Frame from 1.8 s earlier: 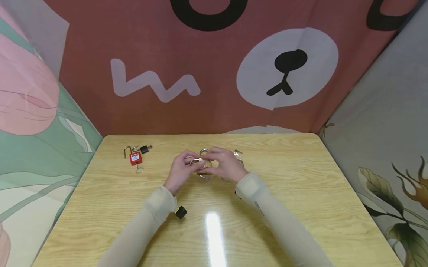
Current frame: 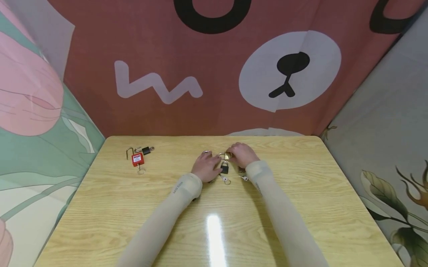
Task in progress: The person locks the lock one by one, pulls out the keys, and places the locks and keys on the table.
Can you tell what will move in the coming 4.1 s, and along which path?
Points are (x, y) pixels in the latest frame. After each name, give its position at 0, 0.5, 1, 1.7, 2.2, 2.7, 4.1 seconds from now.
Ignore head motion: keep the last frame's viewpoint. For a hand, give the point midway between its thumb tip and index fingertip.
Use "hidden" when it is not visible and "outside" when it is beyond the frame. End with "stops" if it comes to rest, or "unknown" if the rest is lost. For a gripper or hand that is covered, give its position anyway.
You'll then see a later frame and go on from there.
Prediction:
red padlock: (138, 159) (138, 159) (138, 159) (147, 157) (179, 163) (200, 173) (206, 169)
long silver key with ring: (140, 171) (140, 171) hidden hidden hidden hidden (194, 172)
left hand: (223, 163) (217, 162) (152, 155) (154, 158) (187, 165) (208, 178) (207, 170)
right hand: (229, 157) (231, 154) (226, 159) (224, 159) (214, 159) (211, 152) (216, 161)

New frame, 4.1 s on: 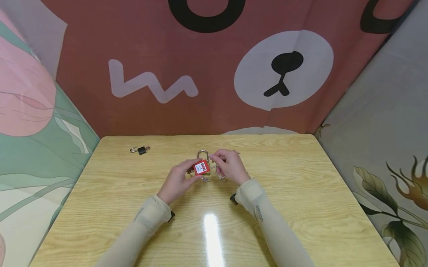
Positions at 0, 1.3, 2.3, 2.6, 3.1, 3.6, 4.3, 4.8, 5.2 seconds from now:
red padlock: (202, 168) (202, 169) (204, 167) (203, 167) (204, 166) (203, 165) (187, 155) (188, 157) (190, 158)
long silver key with ring: (190, 171) hidden hidden (211, 173) (213, 172) (212, 170) (220, 173) (239, 156) (252, 155)
left hand: (203, 169) (210, 169) (207, 164) (205, 163) (205, 163) (205, 162) (187, 152) (188, 154) (190, 155)
right hand: (212, 160) (207, 162) (208, 176) (209, 178) (212, 177) (212, 177) (224, 180) (242, 161) (253, 157)

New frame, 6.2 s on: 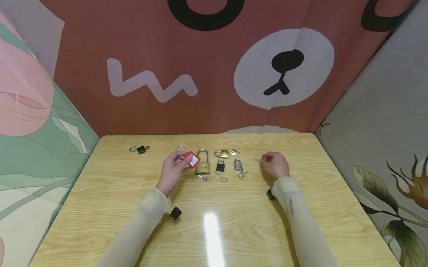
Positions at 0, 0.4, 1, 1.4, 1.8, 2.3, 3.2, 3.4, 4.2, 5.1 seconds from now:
red padlock: (192, 159) (196, 160) (210, 164) (218, 156) (239, 153) (250, 157) (251, 165) stops
left hand: (192, 157) (198, 158) (210, 160) (213, 154) (234, 160) (249, 164) (252, 172) (253, 173) (254, 174) (183, 143)
right hand: (263, 159) (245, 154) (210, 167) (221, 159) (241, 156) (252, 160) (255, 169) (255, 169) (257, 169) (243, 161)

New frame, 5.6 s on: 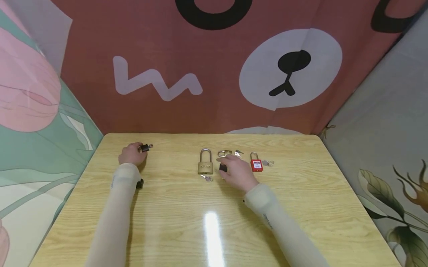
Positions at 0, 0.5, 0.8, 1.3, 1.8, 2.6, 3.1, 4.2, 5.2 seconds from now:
black padlock: (144, 148) (149, 150) (159, 148) (193, 157) (197, 160) (199, 162) (201, 162) (202, 164) (205, 162)
small silver key: (150, 146) (154, 147) (164, 145) (199, 155) (205, 156) (205, 159) hidden hidden hidden
left hand: (144, 146) (148, 153) (159, 150) (192, 159) (198, 162) (191, 157) (195, 161) (199, 161) (201, 165)
right hand: (219, 166) (198, 167) (199, 165) (200, 151) (199, 159) (199, 161) (202, 161) stops

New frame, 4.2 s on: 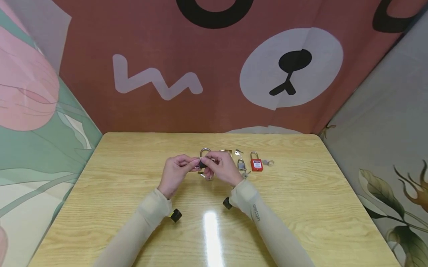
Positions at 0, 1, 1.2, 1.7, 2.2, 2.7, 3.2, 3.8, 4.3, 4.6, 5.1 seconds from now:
black padlock: (202, 163) (205, 162) (205, 162) (204, 162) (204, 161) (205, 164) (203, 162) (203, 163) (201, 164) (186, 156) (183, 155)
small silver key: hidden hidden hidden (214, 159) (215, 161) (216, 163) hidden hidden hidden (212, 157) (198, 162)
left hand: (200, 161) (201, 165) (202, 165) (202, 164) (197, 163) (202, 167) (203, 164) (203, 161) (201, 161) (189, 155) (183, 152)
right hand: (202, 162) (205, 161) (206, 161) (205, 161) (205, 161) (206, 164) (205, 163) (204, 162) (206, 165) (215, 160) (202, 164)

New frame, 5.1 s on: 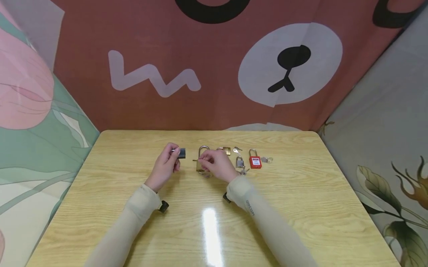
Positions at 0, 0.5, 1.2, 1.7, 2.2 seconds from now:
small silver key: (197, 160) (187, 169) (187, 174) stops
right hand: (201, 162) (190, 170) (186, 156) (189, 158) unknown

